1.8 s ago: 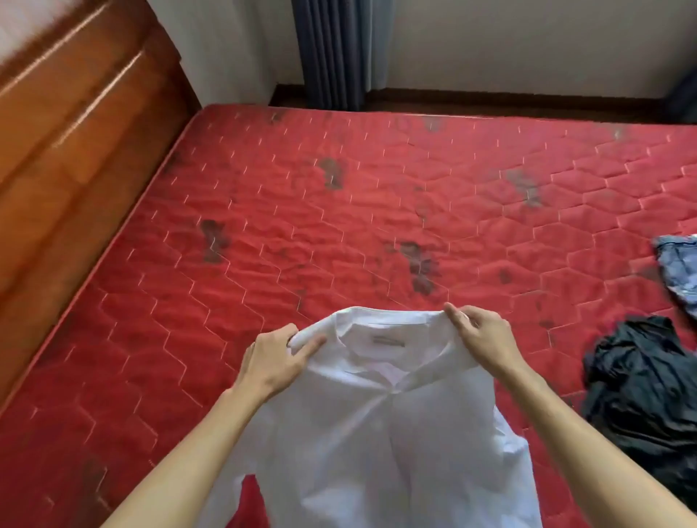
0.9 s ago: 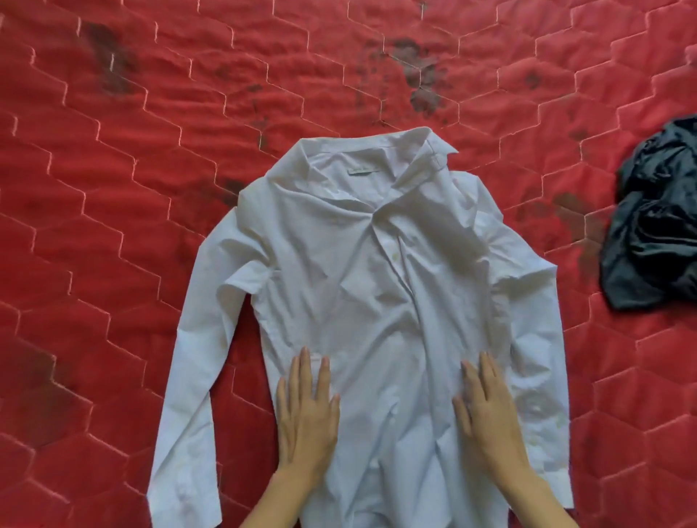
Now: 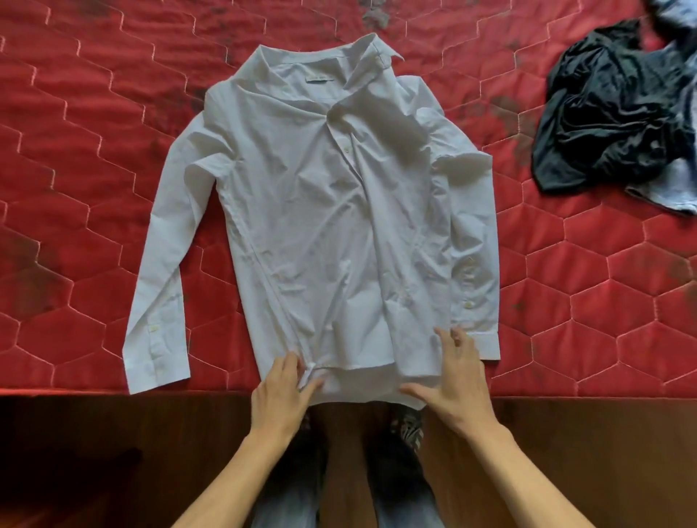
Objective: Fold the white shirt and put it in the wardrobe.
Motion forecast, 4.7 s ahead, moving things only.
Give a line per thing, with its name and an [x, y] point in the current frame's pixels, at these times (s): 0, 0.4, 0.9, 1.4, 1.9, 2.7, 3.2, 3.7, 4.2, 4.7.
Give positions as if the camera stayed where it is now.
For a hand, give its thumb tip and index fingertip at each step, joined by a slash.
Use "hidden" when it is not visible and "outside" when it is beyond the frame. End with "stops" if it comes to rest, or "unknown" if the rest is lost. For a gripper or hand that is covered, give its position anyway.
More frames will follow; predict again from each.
white button-up shirt: [340, 223] [344, 234] [336, 238] [334, 258] [337, 248] [354, 250] [453, 171] outside outside [560, 157]
left hand: [323, 375]/[302, 375] [222, 389]/[219, 396] [240, 396]/[224, 378] [212, 428]/[208, 423] [242, 402]/[247, 394] [466, 274]/[472, 259] [516, 197]/[510, 181] outside outside [609, 72]/[616, 79]
right hand: [402, 386]/[436, 333] [480, 364]/[484, 363] [436, 383]/[454, 338] [499, 393]/[497, 378] [492, 367]/[509, 361] outside outside outside outside outside

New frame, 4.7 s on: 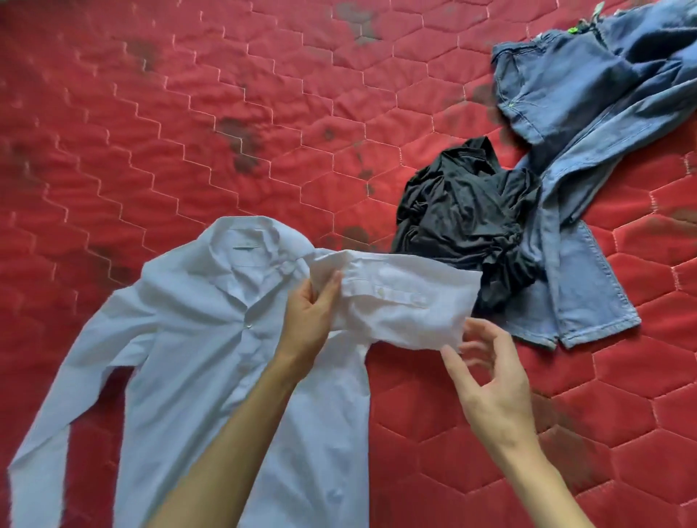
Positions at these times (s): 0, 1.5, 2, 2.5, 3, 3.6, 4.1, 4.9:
white button-up shirt: [251, 392] [233, 377] [233, 375] [228, 361] [124, 377] [18, 371] [167, 361] [232, 369]
left hand: [340, 273]/[351, 277] [134, 312]/[135, 326] [145, 326]/[137, 328] [57, 415]/[74, 445] outside outside [112, 373]/[117, 333] [123, 368]/[126, 327]
right hand: [444, 351]/[463, 324] [356, 348]/[355, 344] [336, 355]/[339, 318] [157, 368]/[154, 351] [55, 421]/[43, 407] outside [193, 230]/[204, 230] [326, 327]/[342, 320]

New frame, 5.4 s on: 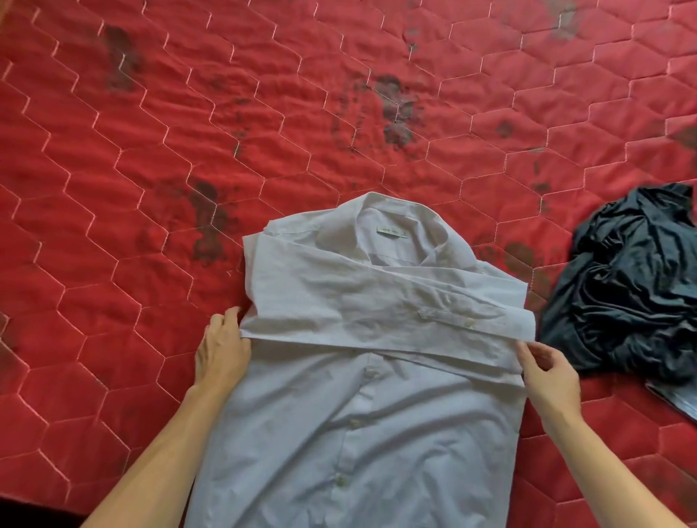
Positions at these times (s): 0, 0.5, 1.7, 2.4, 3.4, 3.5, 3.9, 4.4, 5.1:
white button-up shirt: [370, 376] [364, 394] [356, 474] [354, 469] [368, 350] [369, 348] [372, 342] [378, 338] [370, 336]
left hand: [239, 338]/[236, 315] [214, 369]/[211, 386] outside outside/[179, 512] [275, 281]/[250, 256] [268, 265]/[255, 258] [247, 255]/[248, 267] [270, 291]/[282, 268] [219, 261]/[222, 274]
right hand: [520, 342]/[527, 345] [490, 439]/[503, 472] outside outside [480, 302]/[492, 306] [495, 291]/[501, 301] [494, 287]/[489, 301] [492, 311]/[489, 293] [501, 302]/[506, 336]

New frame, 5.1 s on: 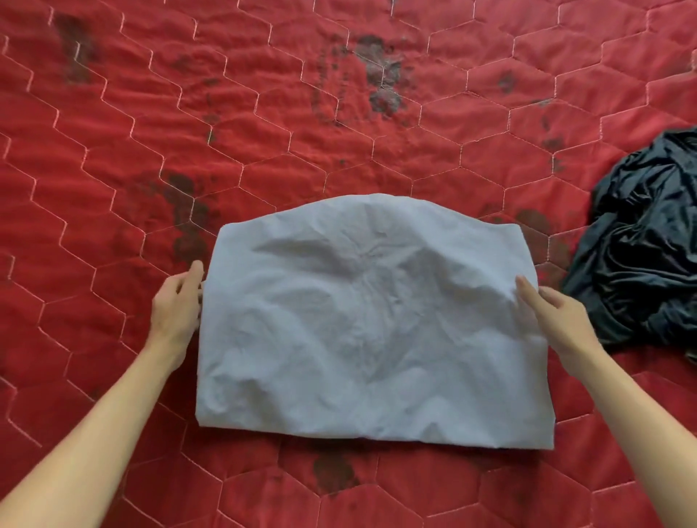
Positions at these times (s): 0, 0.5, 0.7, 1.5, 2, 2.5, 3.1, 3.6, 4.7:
white button-up shirt: [372, 327] [371, 330] [370, 332] [365, 343] [365, 343] [365, 342] [292, 341] [301, 342] [291, 346]
left hand: [197, 260]/[206, 274] [226, 408]/[226, 409] [213, 418]/[208, 433] [341, 321]/[333, 287] [263, 331]/[232, 304] [397, 294]/[382, 256] [261, 318]/[306, 317] [257, 367]/[252, 349] [226, 275]/[221, 272]
right hand: [515, 278]/[523, 314] [520, 409]/[519, 418] [526, 425]/[529, 423] [378, 321]/[391, 284] [491, 315]/[520, 285] [504, 379]/[513, 365] [290, 385]/[293, 305] [260, 401]/[259, 376] [316, 238]/[333, 238]

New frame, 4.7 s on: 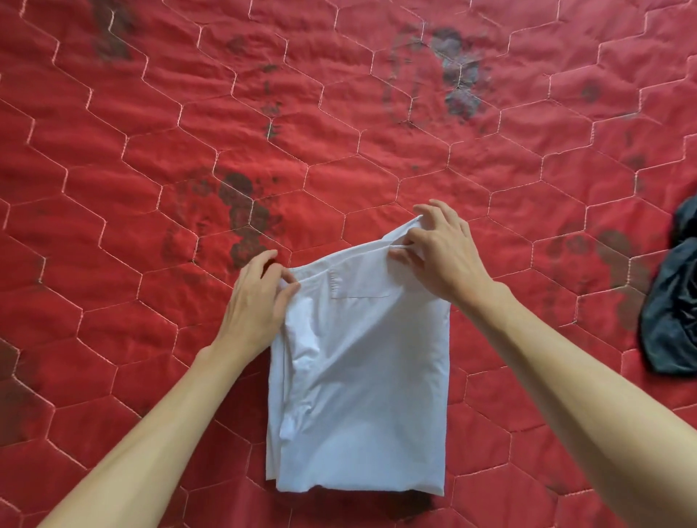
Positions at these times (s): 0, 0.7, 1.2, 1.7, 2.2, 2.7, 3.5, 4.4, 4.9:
white button-up shirt: [362, 365] [358, 362] [358, 362] [360, 369] [364, 390] [377, 323] [368, 352] [362, 376] [363, 373]
left hand: [296, 288]/[288, 283] [315, 328]/[328, 294] [308, 394]/[277, 352] [300, 444]/[289, 460] [280, 471]/[273, 420] [271, 332]/[293, 312] [310, 431]/[305, 309] [262, 416]/[268, 427] [324, 438]/[299, 413]
right hand: [395, 252]/[409, 251] [385, 307]/[377, 270] [419, 399]/[441, 360] [431, 473]/[439, 491] [445, 485]/[446, 419] [465, 334]/[444, 324] [433, 400]/[414, 366] outside/[293, 518] [392, 468]/[372, 439]

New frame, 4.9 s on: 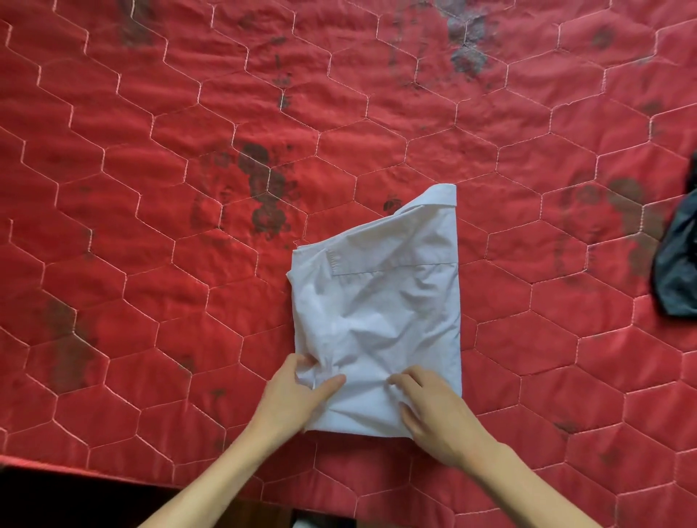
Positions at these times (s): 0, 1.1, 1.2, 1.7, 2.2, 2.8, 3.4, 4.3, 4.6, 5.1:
white button-up shirt: [377, 321] [376, 326] [376, 328] [375, 326] [383, 314] [381, 264] [376, 279] [376, 266] stops
left hand: [343, 375]/[320, 358] [312, 421]/[311, 448] [317, 404]/[297, 428] [307, 374]/[292, 412] [306, 348]/[317, 329] [349, 340]/[351, 286] [340, 311]/[336, 334] [349, 338]/[332, 298] [324, 302]/[331, 321] [293, 261]/[298, 286]
right hand: [406, 404]/[387, 381] [400, 418]/[389, 398] [403, 418]/[393, 399] [444, 426]/[441, 429] [477, 360]/[459, 344] [442, 243]/[442, 238] [440, 271]/[433, 275] [442, 233]/[448, 257] [442, 227]/[450, 253] [442, 222]/[451, 253]

